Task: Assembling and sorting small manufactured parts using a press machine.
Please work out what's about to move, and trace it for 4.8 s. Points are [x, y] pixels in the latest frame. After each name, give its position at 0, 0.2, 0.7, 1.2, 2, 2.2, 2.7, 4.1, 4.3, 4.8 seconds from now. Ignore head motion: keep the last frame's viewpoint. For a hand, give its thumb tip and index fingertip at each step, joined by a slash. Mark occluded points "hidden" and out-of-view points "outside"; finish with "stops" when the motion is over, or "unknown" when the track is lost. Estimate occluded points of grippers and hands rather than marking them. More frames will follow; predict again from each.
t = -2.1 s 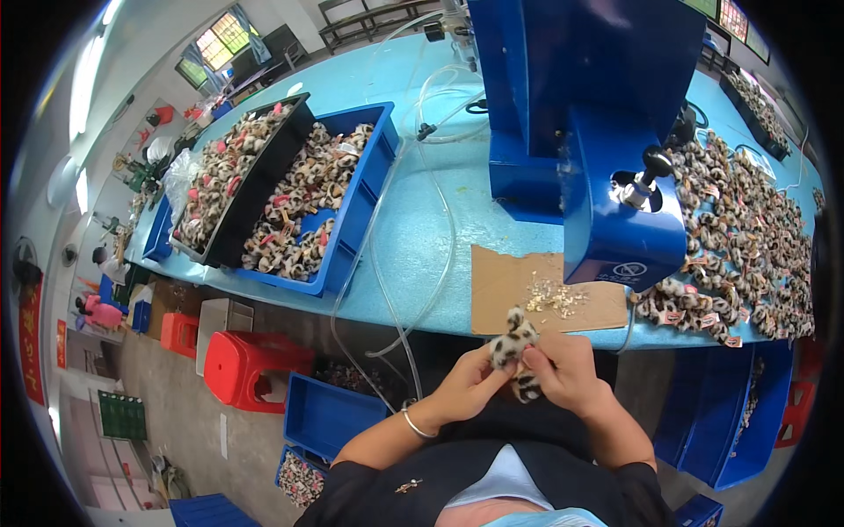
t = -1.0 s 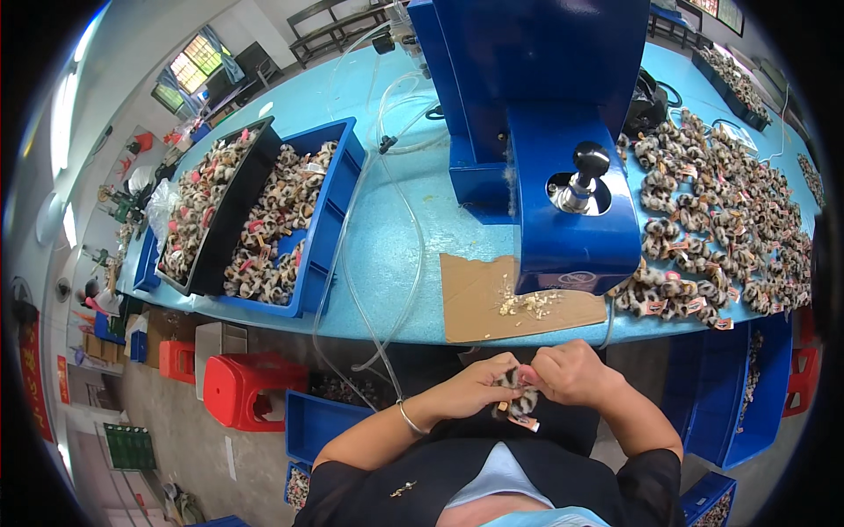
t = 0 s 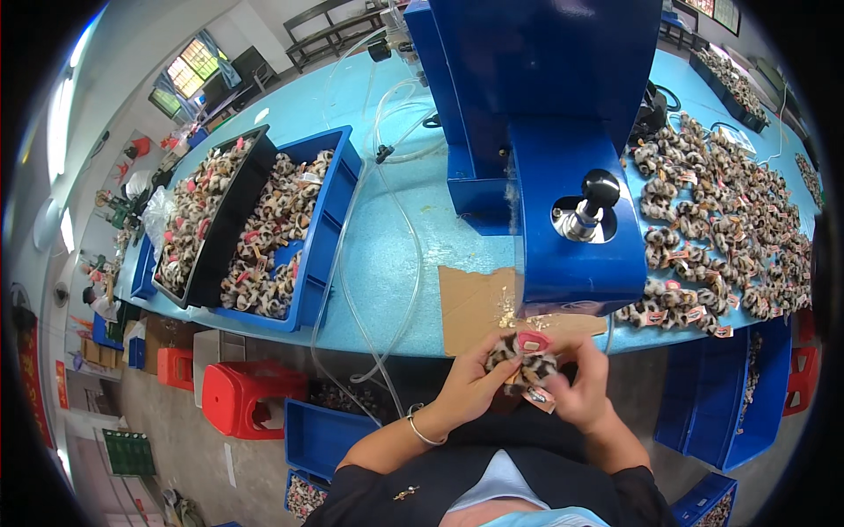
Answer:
leopard-print plush toy with pink base: [524, 365] [520, 373] [528, 388] [513, 389] [524, 375] [527, 353] [538, 343] [545, 335] [546, 333] [547, 328]
left hand: [515, 354]/[522, 336] [527, 368]/[528, 345] [513, 382]/[505, 376] [535, 396]/[533, 370] [521, 366]/[534, 347] [523, 347]/[537, 330] [534, 320]/[541, 314] [538, 305]/[539, 292] [541, 303]/[542, 291] [547, 295]/[545, 286]
right hand: [541, 372]/[550, 347] [532, 351]/[539, 340] [534, 360]/[547, 364] [525, 374]/[528, 376] [545, 350]/[555, 338] [526, 376]/[535, 351] [545, 341]/[555, 321] [549, 329]/[563, 311] [552, 331]/[566, 312] [557, 322]/[571, 304]

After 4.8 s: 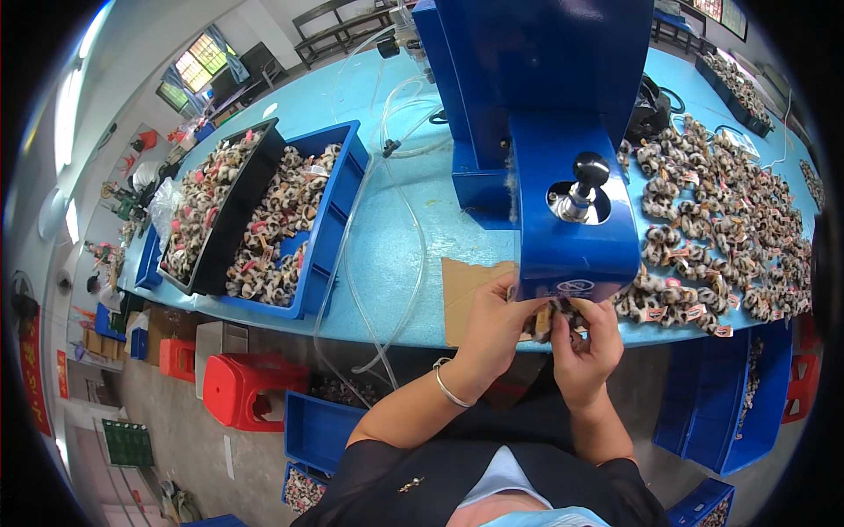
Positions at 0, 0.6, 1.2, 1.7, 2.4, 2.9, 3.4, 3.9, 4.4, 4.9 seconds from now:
leopard-print plush toy with pink base: [549, 319] [536, 322] [660, 193] hidden hidden hidden hidden [661, 199] stops
leopard-print plush toy with pink base: hidden hidden hidden hidden [256, 214] [458, 341] [475, 351] [491, 395] [489, 388] [505, 384]
left hand: [549, 286]/[547, 278] [526, 290]/[530, 277] [458, 327]/[461, 304] [274, 255]/[272, 249] [253, 221]/[250, 213] [433, 369]/[440, 361] [461, 399]/[445, 369] [500, 401]/[506, 392] [491, 381]/[506, 369] [500, 382]/[511, 372]
right hand: [559, 313]/[572, 296] [542, 314]/[561, 295] [674, 196]/[681, 193] [644, 171]/[646, 171] [721, 293]/[724, 277] [486, 348]/[487, 341] [495, 355]/[494, 346] [510, 383]/[515, 379] [505, 371]/[511, 370] [524, 371]/[528, 371]

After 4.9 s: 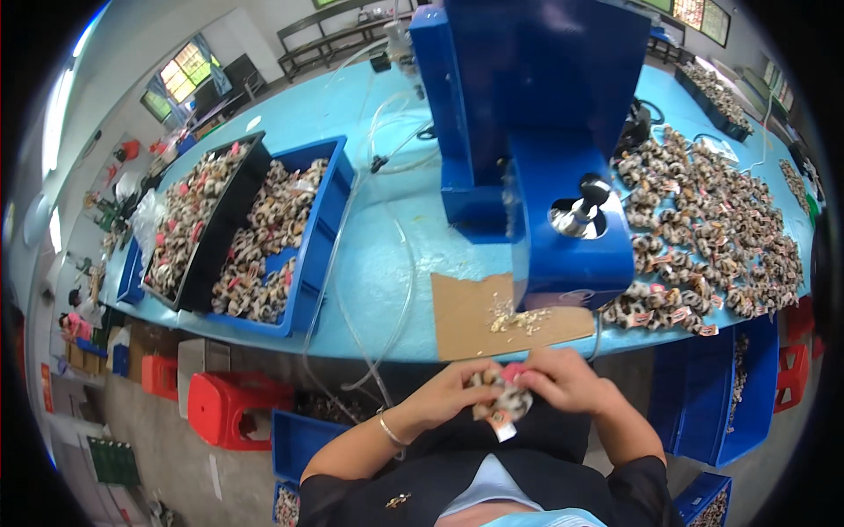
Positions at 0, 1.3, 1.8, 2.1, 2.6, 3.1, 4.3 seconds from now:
leopard-print plush toy with pink base: [502, 394] [531, 341] [530, 331] [532, 331] [536, 331] [543, 330] [524, 343]
left hand: [497, 392]/[508, 382] [528, 323]/[536, 321] [520, 311]/[528, 303] [520, 311]/[528, 302] [524, 310]/[533, 301] [533, 300]/[540, 297] [510, 338]/[520, 322]
right hand: [521, 380]/[524, 380] [545, 346]/[557, 322] [540, 336]/[553, 313] [540, 335]/[554, 314] [543, 337]/[555, 313] [550, 336]/[563, 309] [533, 359]/[545, 330]

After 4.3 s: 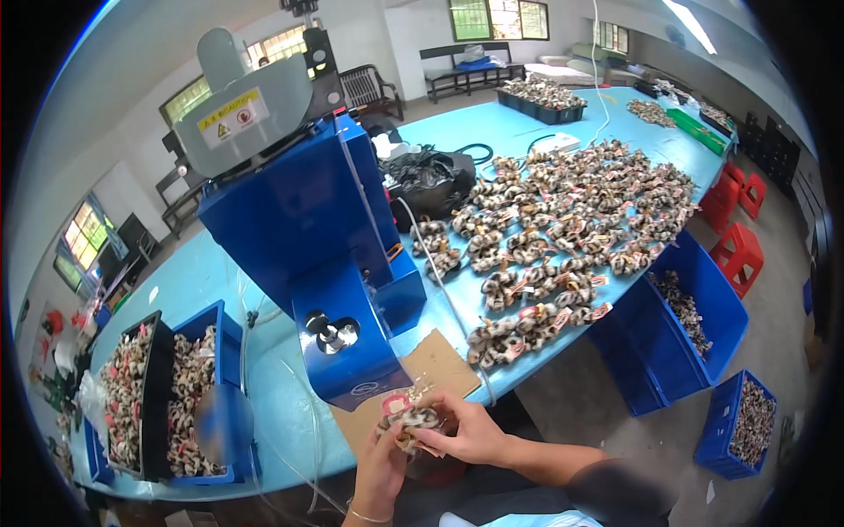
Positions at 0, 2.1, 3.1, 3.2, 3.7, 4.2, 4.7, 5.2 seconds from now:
leopard-print plush toy with pink base: [409, 423] [419, 422] [499, 430] [502, 432] [506, 440] [487, 445] [392, 475] [369, 491]
left hand: [396, 424]/[402, 408] [416, 434]/[427, 421] [507, 429]/[514, 408] [514, 429]/[521, 409] [517, 440]/[525, 420] [480, 452]/[487, 428] [390, 489]/[392, 474] [374, 484]/[374, 470]
right hand: [419, 433]/[422, 405] [427, 435]/[418, 414] [509, 443]/[519, 424] [509, 444]/[520, 426] [509, 454]/[524, 435] [490, 466]/[504, 434] [409, 477]/[393, 450] [376, 508]/[353, 491]

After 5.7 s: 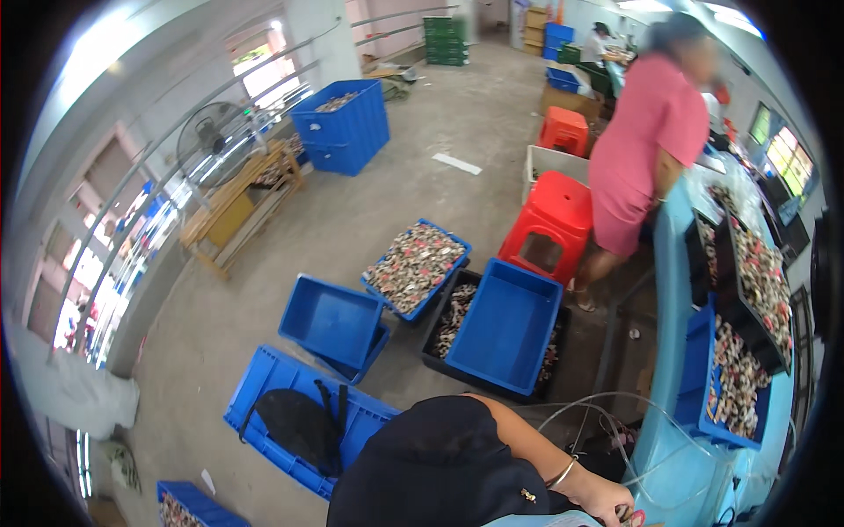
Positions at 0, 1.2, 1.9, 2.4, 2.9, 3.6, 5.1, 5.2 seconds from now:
leopard-print plush toy with pink base: [630, 516] [602, 520] outside outside outside hidden hidden hidden
left hand: outside/[618, 525] [595, 526]/[603, 523] outside outside outside outside [707, 420]/[708, 422] [714, 405]/[714, 406]
right hand: outside/[631, 525] outside outside outside outside unknown

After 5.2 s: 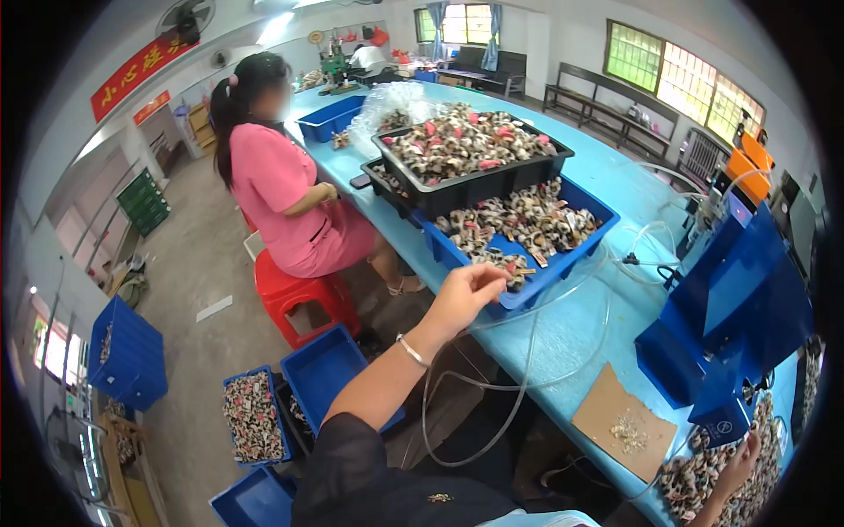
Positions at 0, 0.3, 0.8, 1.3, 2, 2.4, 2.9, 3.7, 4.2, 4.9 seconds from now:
bunch of leopard-print plush toys: [508, 270] [515, 272] [526, 284] [521, 281] [576, 315] [569, 383] [580, 351] [599, 365] [581, 369] [565, 368]
left hand: [505, 282]/[509, 279] [529, 258]/[521, 250] [521, 288]/[526, 287] [515, 288]/[516, 277] [583, 304]/[584, 294] [559, 353]/[558, 326] [454, 259]/[447, 250] [478, 291]/[465, 266] [479, 297]/[471, 273] [464, 301]/[460, 282]
right hand: [747, 444]/[755, 432] [715, 485]/[730, 482] [621, 478]/[628, 470] [571, 440]/[570, 433] [577, 417]/[597, 399] [581, 392]/[598, 368] [582, 354]/[597, 333] [607, 354]/[601, 351] [588, 377]/[595, 357] [575, 369]/[580, 361]

